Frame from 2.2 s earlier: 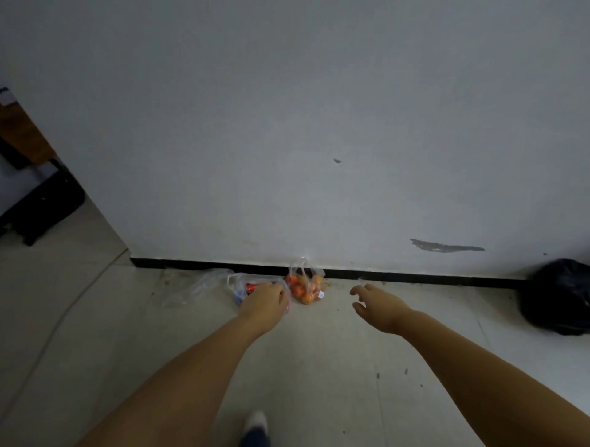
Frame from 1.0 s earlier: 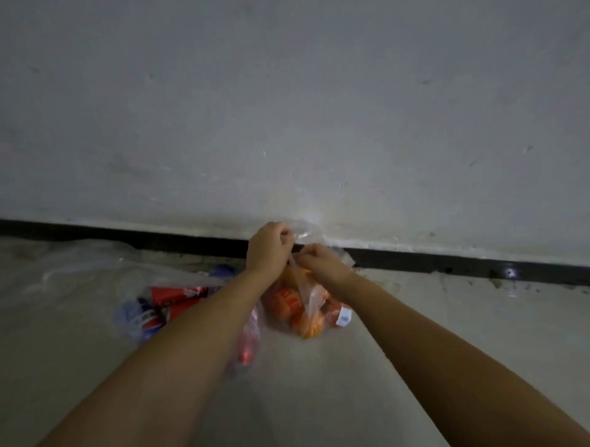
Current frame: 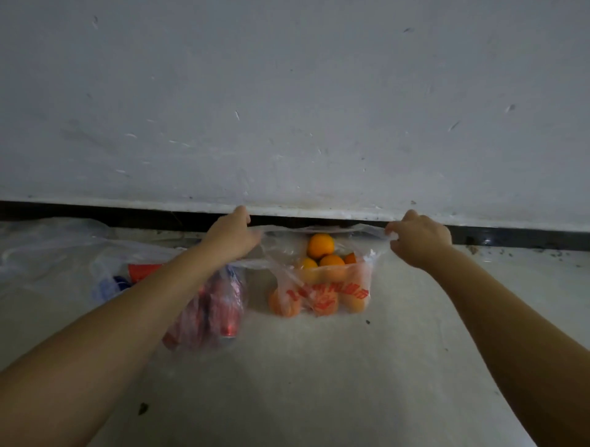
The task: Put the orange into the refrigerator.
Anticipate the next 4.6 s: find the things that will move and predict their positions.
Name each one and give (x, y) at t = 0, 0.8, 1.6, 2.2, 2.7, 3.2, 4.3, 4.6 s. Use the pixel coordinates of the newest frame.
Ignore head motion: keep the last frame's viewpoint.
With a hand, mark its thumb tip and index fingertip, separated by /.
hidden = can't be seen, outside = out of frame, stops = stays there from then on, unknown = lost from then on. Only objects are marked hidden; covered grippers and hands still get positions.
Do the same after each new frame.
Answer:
clear plastic bag with red print: (321, 272) (324, 307) (319, 321) (321, 316) (328, 320) (323, 315) (330, 311) (330, 311)
orange: (354, 297) (354, 297) (354, 297) (354, 297) (354, 297) (354, 297) (394, 313) hidden
left hand: (262, 230)/(253, 228) (310, 331)/(309, 331) (280, 397)/(296, 369) (310, 318)/(307, 273) (323, 265)/(328, 257) (309, 266)/(314, 249) (337, 336)/(325, 280) unknown
right hand: (390, 238)/(385, 226) (374, 328)/(375, 325) (415, 394)/(383, 368) (339, 308)/(341, 270) (368, 271)/(363, 279) (353, 275)/(356, 251) (378, 338)/(378, 269) unknown

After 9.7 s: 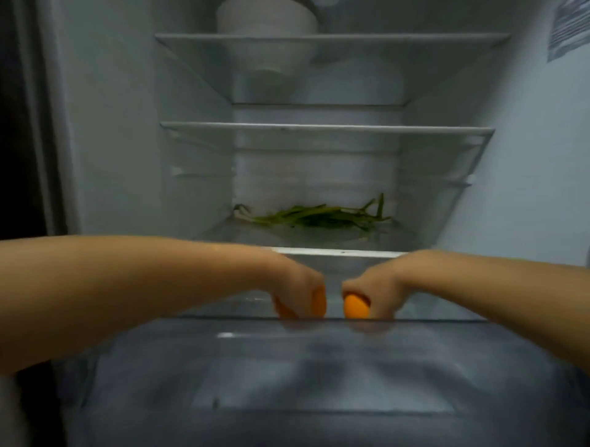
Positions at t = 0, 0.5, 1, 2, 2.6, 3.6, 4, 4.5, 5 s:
orange: (306, 302) (323, 297) (311, 298) hidden hidden hidden hidden hidden hidden
orange: (358, 306) (347, 307) (348, 296) hidden hidden hidden hidden hidden hidden
left hand: (314, 321)/(313, 308) (303, 315)/(329, 290) (302, 312)/(321, 291) unknown
right hand: (361, 329)/(348, 303) (345, 309)/(338, 297) (359, 309)/(347, 283) unknown

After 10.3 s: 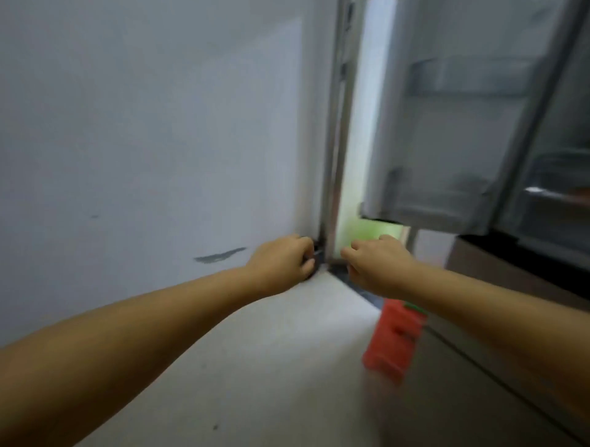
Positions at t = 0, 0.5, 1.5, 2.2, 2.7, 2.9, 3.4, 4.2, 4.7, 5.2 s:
orange: hidden (143, 340) (143, 340) (143, 340) (145, 341) (143, 344) (127, 300) (157, 208) (217, 230) (338, 288)
dark orange: hidden (153, 333) (153, 333) (153, 333) (159, 334) (160, 334) (141, 294) (170, 216) (231, 256) (366, 336)
left hand: (313, 257)/(309, 254) (10, 336)/(12, 328) (81, 272)/(82, 274) (127, 322)/(128, 325) (148, 339)/(149, 337) (142, 342)/(142, 338) (129, 300)/(127, 294) (158, 213)/(164, 205) (212, 239)/(225, 225) (317, 302)/(345, 270)
right hand: (353, 269)/(355, 262) (89, 322)/(95, 313) (112, 261)/(114, 263) (144, 311)/(144, 314) (157, 340)/(154, 336) (160, 337)/(157, 333) (138, 297)/(137, 292) (164, 219)/(172, 210) (212, 255)/(231, 239) (317, 316)/(355, 291)

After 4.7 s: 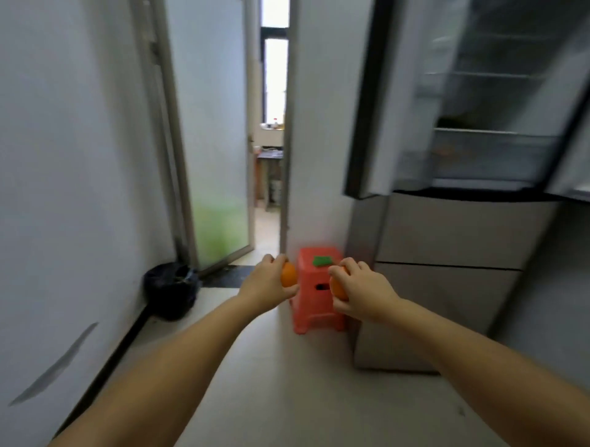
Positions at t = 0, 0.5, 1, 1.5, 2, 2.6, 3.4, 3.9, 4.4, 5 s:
orange: (287, 275) (487, 236) (518, 154) (503, 111) (445, 152) (437, 165) (487, 144) hidden hidden hidden
dark orange: (338, 286) (517, 249) (563, 167) (529, 120) (455, 155) (448, 168) (500, 144) hidden hidden hidden
left hand: (300, 285)/(288, 263) (503, 248)/(497, 220) (533, 160)/(528, 141) (512, 119)/(510, 101) (448, 153)/(455, 145) (446, 163)/(447, 159) (457, 131)/(453, 130) (427, 220)/(421, 221) outside outside
right hand: (332, 298)/(329, 269) (513, 254)/(517, 226) (555, 166)/(565, 146) (526, 122)/(532, 106) (462, 154)/(453, 150) (455, 163)/(444, 157) (471, 130)/(463, 126) (437, 191)/(424, 187) (316, 394)/(300, 389) outside

